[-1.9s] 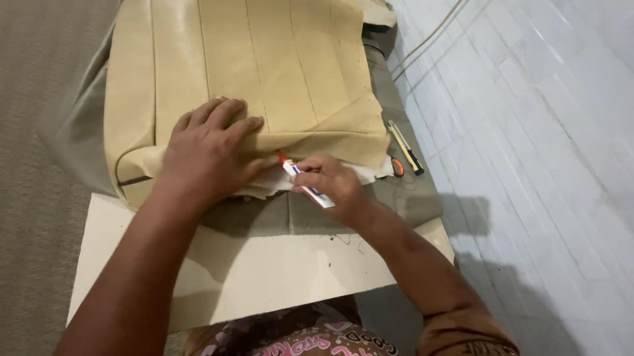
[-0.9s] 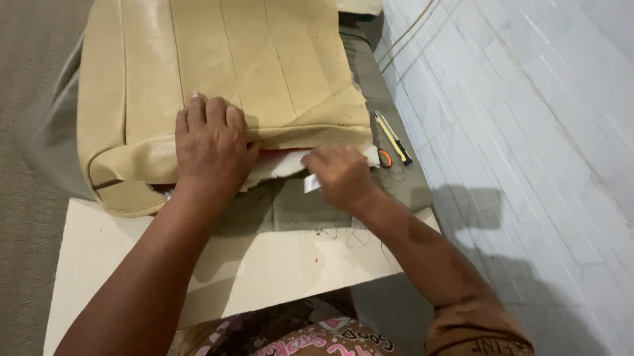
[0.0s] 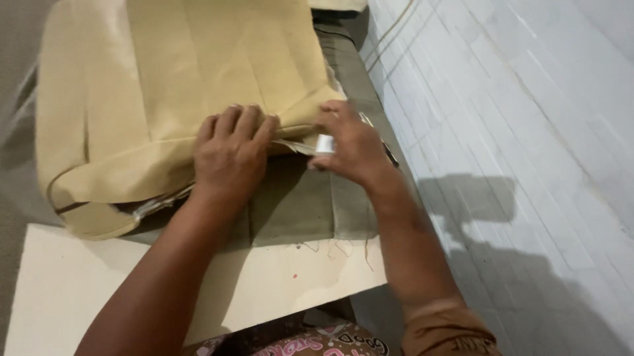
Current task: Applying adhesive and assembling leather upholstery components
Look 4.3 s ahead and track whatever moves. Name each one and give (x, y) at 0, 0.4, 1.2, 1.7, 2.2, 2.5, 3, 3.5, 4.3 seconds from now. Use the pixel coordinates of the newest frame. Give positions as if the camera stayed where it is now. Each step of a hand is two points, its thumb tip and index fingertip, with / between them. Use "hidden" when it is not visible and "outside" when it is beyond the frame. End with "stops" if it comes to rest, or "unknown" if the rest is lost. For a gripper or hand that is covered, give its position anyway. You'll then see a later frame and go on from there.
white glue tube with red nozzle: (328, 145) (337, 129) (368, 123) (337, 136) (356, 127) (379, 121) (328, 129) (333, 131) (335, 127)
left hand: (270, 129)/(270, 120) (290, 119)/(294, 105) (292, 120)/(297, 108) (297, 127)/(297, 107) (293, 122)/(298, 108) (293, 122)/(297, 108) (279, 144)/(282, 111) (169, 190)/(174, 176) (170, 162)/(169, 136)
right hand: (309, 154)/(317, 122) (319, 125)/(326, 118) (378, 105)/(353, 104) (320, 136)/(324, 138) (337, 125)/(343, 124) (370, 103)/(369, 108) (314, 124)/(315, 114) (314, 127)/(318, 118) (316, 125)/(320, 117)

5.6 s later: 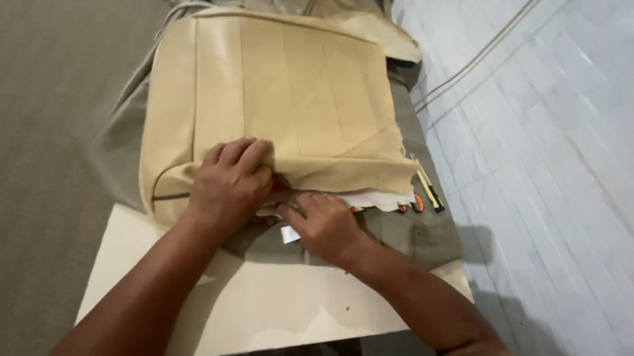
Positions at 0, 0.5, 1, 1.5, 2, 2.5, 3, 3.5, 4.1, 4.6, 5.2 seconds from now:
white glue tube with red nozzle: (294, 233) (298, 193) (351, 199) (313, 196) (363, 191) (391, 206) (350, 168) (350, 176) (358, 195) (389, 195) (361, 230)
left hand: (270, 170)/(259, 173) (279, 206)/(263, 183) (269, 189)/(264, 187) (268, 187)/(265, 185) (269, 186)/(265, 184) (270, 189)/(265, 187) (269, 193)/(261, 187) (323, 169)/(330, 146) (333, 150)/(335, 145) (329, 145)/(335, 145) (327, 146)/(335, 145)
right hand: (282, 214)/(286, 214) (289, 187)/(284, 178) (342, 192)/(329, 198) (304, 200)/(301, 198) (349, 190)/(349, 190) (363, 195)/(365, 190) (349, 172)/(353, 149) (350, 170)/(351, 150) (346, 197)/(345, 194) (378, 195)/(376, 192) (366, 213)/(353, 208)

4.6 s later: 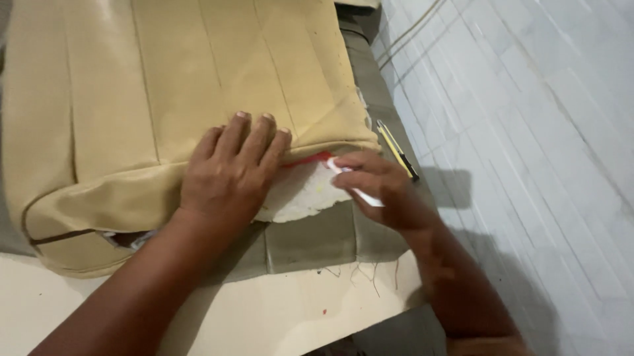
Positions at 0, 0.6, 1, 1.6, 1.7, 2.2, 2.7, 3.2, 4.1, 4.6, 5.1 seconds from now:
white glue tube with red nozzle: (354, 181) (327, 223) (320, 182) (395, 169) (375, 168) (418, 145) (411, 149) (399, 153) (308, 189) (354, 162) (348, 157)
tan leather seat cover: (183, 99) (178, 98) (178, 97) (176, 98) (177, 95) (181, 95) (184, 101) (182, 98) (201, 107) stops
left hand: (269, 134)/(277, 133) (267, 135)/(277, 134) (298, 182)/(277, 133) (277, 137)/(281, 136) (279, 137)/(282, 136) (282, 139)/(286, 136) (284, 135)/(285, 134) (288, 164)/(290, 136) (311, 196)/(323, 202) (357, 167)/(360, 164) (353, 164)/(345, 153)
right hand: (341, 182)/(338, 180) (331, 202)/(315, 200) (316, 161)/(320, 166) (403, 166)/(376, 162) (371, 167)/(357, 163) (430, 126)/(407, 142) (432, 118)/(406, 142) (406, 148)/(395, 148) (379, 158)/(377, 156) (379, 149)/(377, 153) (370, 144)/(369, 147)

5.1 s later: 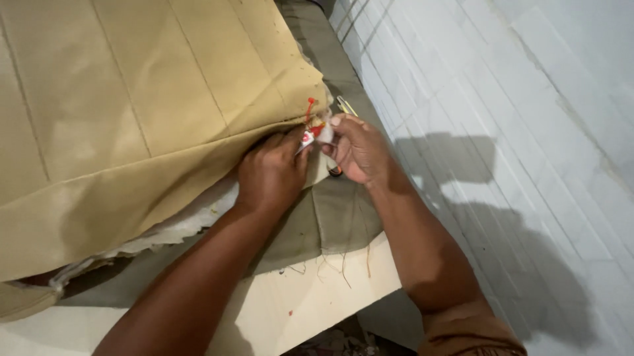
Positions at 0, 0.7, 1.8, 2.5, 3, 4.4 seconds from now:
white glue tube with red nozzle: (305, 141) (299, 151) (313, 171) (310, 161) (297, 141) (298, 152)
left hand: (310, 148)/(302, 137) (304, 160)/(291, 157) (323, 179)/(322, 163) (322, 160)/(316, 145) (303, 151)/(293, 133) (291, 160)/(287, 160)
right hand: (331, 124)/(331, 126) (321, 132)/(334, 125) (331, 136)/(332, 124) (358, 127)/(347, 119) (331, 142)/(325, 141) (315, 141)/(314, 137)

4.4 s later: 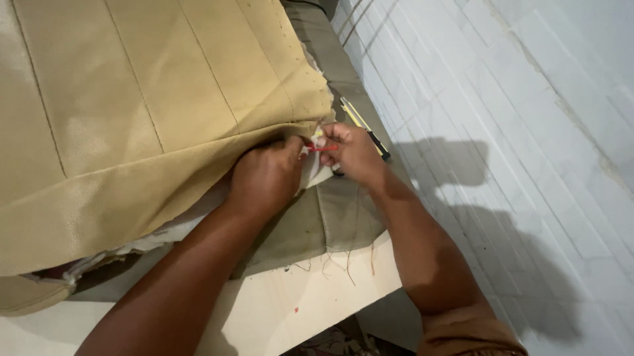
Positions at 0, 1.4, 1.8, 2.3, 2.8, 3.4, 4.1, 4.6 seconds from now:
white glue tube with red nozzle: (302, 151) (312, 149) (318, 149) (313, 145) stops
left hand: (295, 159)/(291, 159) (309, 149)/(305, 152) (314, 146)/(308, 153) (311, 143)/(304, 149) (305, 141)/(300, 149) (304, 139)/(298, 150) (299, 143)/(295, 155) (304, 142)/(299, 155)
right hand: (317, 141)/(317, 137) (350, 128)/(343, 118) (338, 136)/(335, 139) (330, 139)/(333, 141) (342, 126)/(338, 133) (335, 138)/(331, 134) (354, 124)/(348, 130) (329, 140)/(326, 136)

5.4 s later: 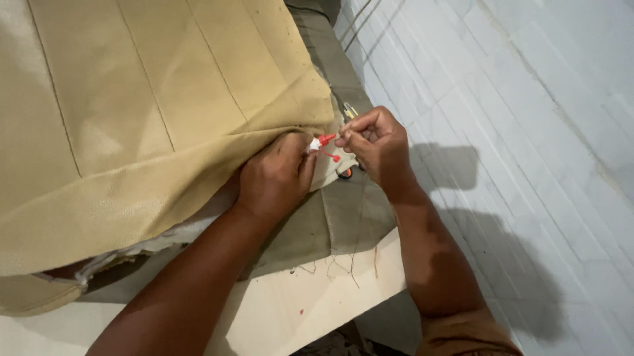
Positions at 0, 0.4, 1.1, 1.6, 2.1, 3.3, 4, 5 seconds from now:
white glue tube with red nozzle: (313, 145) (310, 148) (312, 142) (327, 159) (319, 154) (326, 153) (317, 147) (319, 154)
left hand: (315, 152)/(310, 141) (316, 151)/(309, 141) (314, 148)/(318, 149) (332, 164)/(330, 163) (325, 160)/(322, 158) (339, 157)/(333, 136) (328, 153)/(320, 134) (306, 156)/(309, 150)
right hand: (346, 135)/(354, 129) (368, 125)/(362, 118) (353, 128)/(348, 116) (336, 152)/(328, 140) (334, 142)/(323, 132) (378, 126)/(392, 108) (374, 117)/(382, 120) (334, 156)/(333, 143)

